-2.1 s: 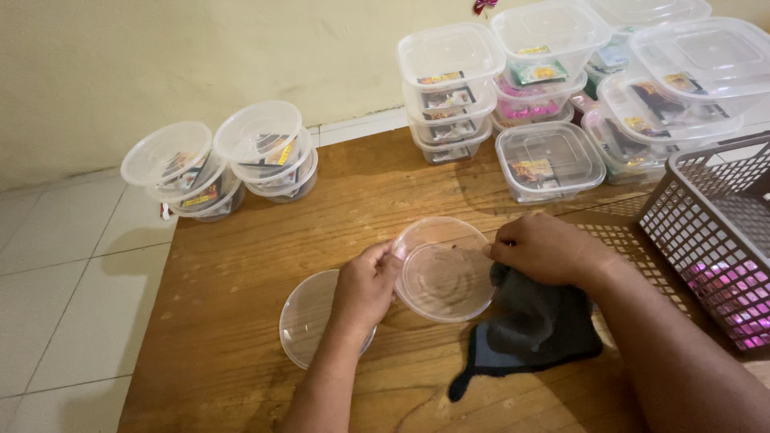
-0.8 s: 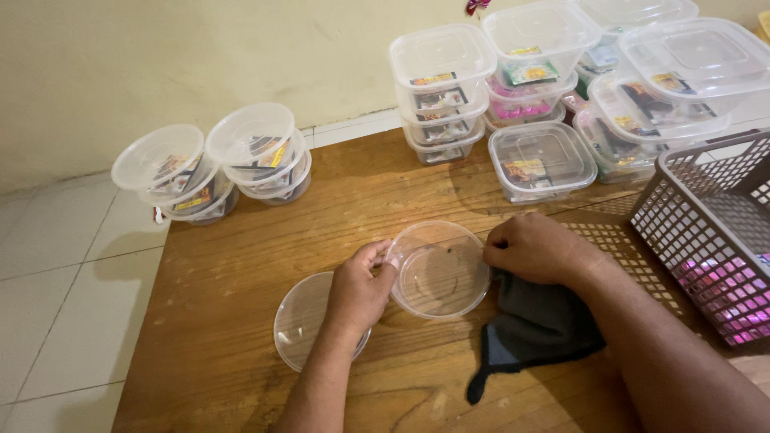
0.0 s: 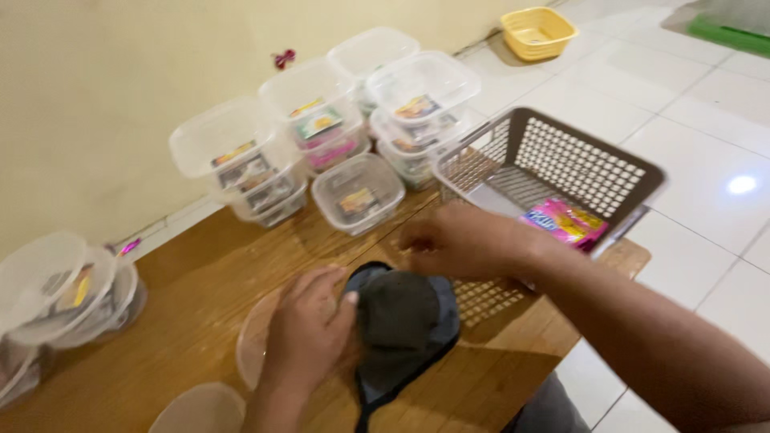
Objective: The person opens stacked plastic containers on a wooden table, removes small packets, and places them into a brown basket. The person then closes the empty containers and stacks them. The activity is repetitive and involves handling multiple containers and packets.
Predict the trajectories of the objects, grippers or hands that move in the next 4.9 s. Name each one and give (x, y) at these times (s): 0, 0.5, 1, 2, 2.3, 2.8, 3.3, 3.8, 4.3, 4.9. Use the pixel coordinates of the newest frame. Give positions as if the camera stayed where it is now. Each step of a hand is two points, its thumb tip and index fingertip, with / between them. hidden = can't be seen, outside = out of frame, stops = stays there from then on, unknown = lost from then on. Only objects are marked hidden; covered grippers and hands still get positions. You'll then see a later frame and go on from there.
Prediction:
bunch of pink packets: (563, 225) (563, 225) (544, 248) (549, 198) (547, 175) (407, 247) (308, 311) (313, 324) stops
left hand: (350, 293)/(341, 269) (522, 218)/(506, 219) (525, 221)/(512, 234) (531, 204)/(516, 166) (522, 173)/(522, 147) (355, 258)/(357, 221) (252, 324)/(247, 303) (260, 336)/(262, 315) (268, 323)/(275, 321) (294, 380)/(263, 332)
right hand: (412, 262)/(403, 249) (547, 220)/(544, 205) (556, 237)/(551, 214) (582, 172)/(554, 163) (575, 148)/(558, 134) (425, 214)/(409, 188) (317, 285)/(310, 263) (305, 288)/(302, 277) (303, 293)/(305, 289) (308, 301)/(302, 289)

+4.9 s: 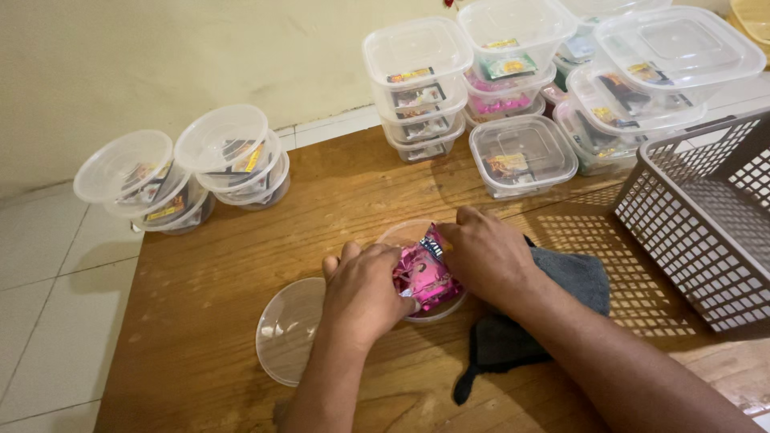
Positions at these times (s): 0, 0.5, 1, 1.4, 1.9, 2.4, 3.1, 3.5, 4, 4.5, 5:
round clear plastic container: (421, 272) (421, 272) (421, 272) (421, 272) (421, 272) (421, 272) (421, 272) (421, 272) (381, 276) (377, 279) (370, 284)
round clear plastic lid: (303, 331) (303, 331) (303, 331) (303, 331) (303, 331) (303, 331) (303, 331) (306, 328) (283, 332) (253, 305) (369, 281)
bunch of pink packets: (425, 274) (421, 276) (423, 277) (419, 277) (411, 277) (409, 278) (402, 282) (385, 282) (369, 289) stops
left hand: (418, 317)/(397, 261) (416, 313)/(401, 256) (412, 282)/(398, 245) (404, 290)/(392, 250) (397, 298)/(383, 251) (389, 297)/(382, 253) (370, 283)/(361, 246) (318, 333)/(286, 269) (262, 299)/(262, 297) (215, 280)/(213, 275) (332, 256)/(331, 253)
right hand: (447, 249)/(442, 234) (439, 247)/(433, 240) (444, 248)/(436, 238) (442, 249)/(439, 239) (441, 251)/(431, 234) (435, 256)/(426, 241) (430, 253)/(430, 239) (420, 258)/(419, 238) (427, 252)/(418, 237) (424, 253)/(411, 244) (415, 255)/(403, 249)

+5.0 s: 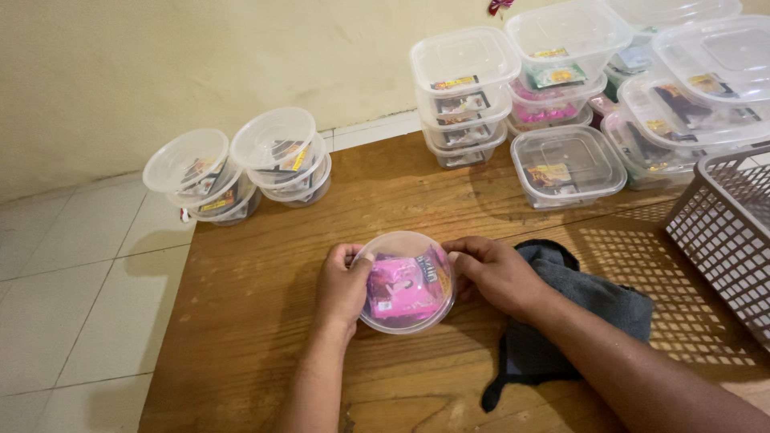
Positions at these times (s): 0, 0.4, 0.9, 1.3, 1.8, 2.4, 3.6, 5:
round clear plastic container: (405, 284) (406, 287) (407, 286) (406, 294) (403, 293) (404, 281) (406, 270) (372, 256)
round clear plastic lid: (404, 281) (406, 284) (408, 283) (407, 292) (406, 291) (405, 279) (408, 267) (375, 252)
bunch of pink packets: (407, 286) (407, 286) (407, 286) (407, 286) (407, 286) (404, 283) (404, 270) (371, 257)
left hand: (370, 255)/(369, 252) (374, 259)/(374, 252) (371, 250)/(379, 257) (373, 253)/(381, 255) (380, 257)/(380, 260) (394, 298)/(379, 271) (398, 304)/(386, 244) (364, 269)/(352, 241)
right hand: (452, 258)/(439, 252) (447, 263)/(440, 255) (442, 260)/(440, 264) (444, 262)/(441, 270) (437, 255)/(443, 264) (437, 265)/(444, 275) (440, 266)/(445, 265) (437, 256)/(427, 245)

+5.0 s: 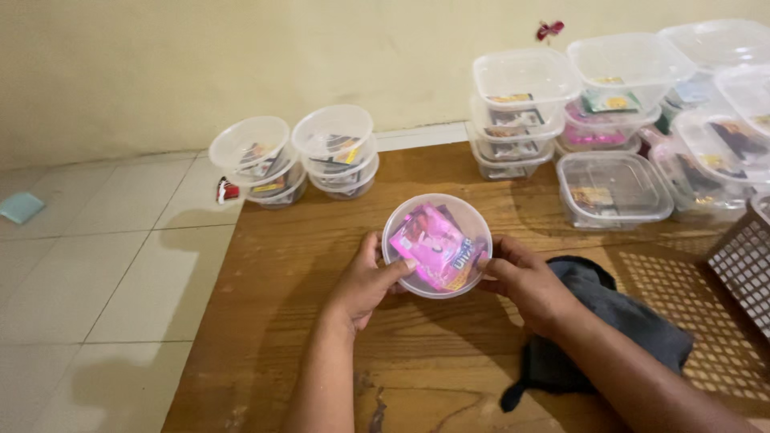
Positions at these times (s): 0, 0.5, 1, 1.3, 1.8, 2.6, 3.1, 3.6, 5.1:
round clear plastic container: (437, 247) (325, 195) (186, 132) (176, 119) (185, 121) (283, 123) stops
round clear plastic lid: (437, 244) (323, 193) (182, 126) (172, 112) (181, 114) (281, 117) stops
dark gray cloth: (602, 330) (602, 330) (602, 330) (602, 330) (602, 330) (576, 319) (617, 354) (664, 364) (686, 337)
bunch of pink packets: (436, 248) (334, 194) (199, 131) (183, 119) (189, 122) (286, 126) stops
square clear plastic container: (612, 191) (612, 191) (612, 191) (612, 191) (612, 191) (612, 191) (612, 191) (596, 203) (472, 307)
square clear plastic lid: (615, 185) (615, 185) (615, 185) (615, 185) (615, 185) (615, 185) (615, 185) (598, 197) (472, 306)
left hand: (413, 263)/(400, 236) (318, 210)/(303, 195) (197, 147)/(195, 145) (185, 130)/(188, 131) (184, 129)/(187, 136) (493, 257)/(488, 235) (596, 276)/(582, 257) (572, 211)/(563, 211) (484, 256)/(462, 237)
right hand: (484, 260)/(473, 249) (392, 202)/(391, 194) (270, 126)/(275, 132) (249, 111)/(256, 112) (255, 122)/(267, 107) (574, 294)/(574, 264) (674, 327)/(652, 304) (612, 328)/(611, 304) (514, 246)/(508, 255)

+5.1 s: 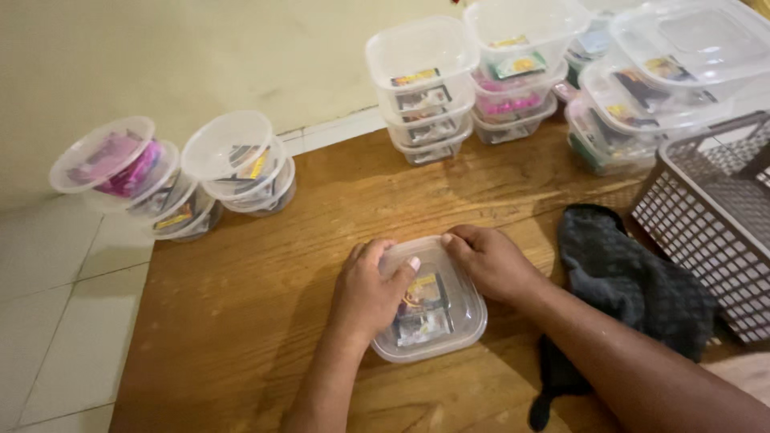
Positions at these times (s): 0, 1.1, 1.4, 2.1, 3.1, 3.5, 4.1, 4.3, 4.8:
square clear plastic container: (423, 301) (422, 308) (426, 304) (428, 307) (429, 303) (428, 304) (443, 300) stops
square clear plastic lid: (423, 298) (422, 305) (426, 302) (428, 304) (429, 300) (428, 301) (442, 297) (441, 301) (436, 298)
left hand: (416, 257)/(393, 238) (439, 271)/(401, 249) (443, 266)/(413, 236) (447, 263)/(425, 241) (462, 265)/(438, 241) (462, 265)/(438, 243) (480, 256)/(454, 239) (475, 254)/(458, 238) (468, 252)/(453, 240)
right hand: (448, 236)/(445, 245) (446, 253)/(438, 256) (466, 253)/(444, 252) (472, 264)/(448, 257) (467, 261)/(444, 256) (467, 262)/(444, 256) (476, 257)/(455, 252) stops

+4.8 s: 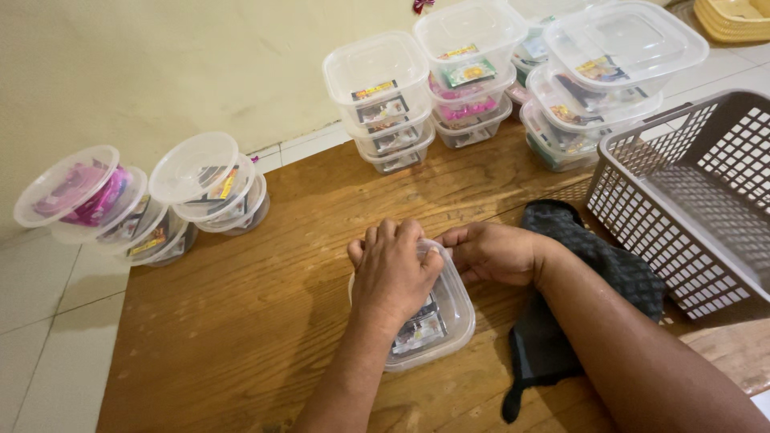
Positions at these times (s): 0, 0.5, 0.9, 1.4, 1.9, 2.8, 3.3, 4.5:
square clear plastic container: (415, 306) (415, 305) (416, 303) (418, 303) (419, 301) (416, 302) (415, 303) (437, 281)
square clear plastic lid: (414, 303) (413, 301) (415, 300) (416, 299) (418, 296) (411, 298) (410, 299) (377, 285)
left hand: (434, 254)/(420, 244) (431, 248)/(419, 240) (428, 245)/(417, 236) (422, 241)/(418, 237) (416, 235)/(417, 236) (486, 314)/(453, 259) (479, 319)/(453, 254) (407, 314)/(367, 263)
right hand: (445, 258)/(425, 256) (449, 251)/(425, 253) (443, 256)/(424, 257) (438, 253)/(428, 259) (437, 259)/(439, 249) (454, 272)/(445, 272) (459, 284)/(449, 279) (461, 260)/(457, 230)

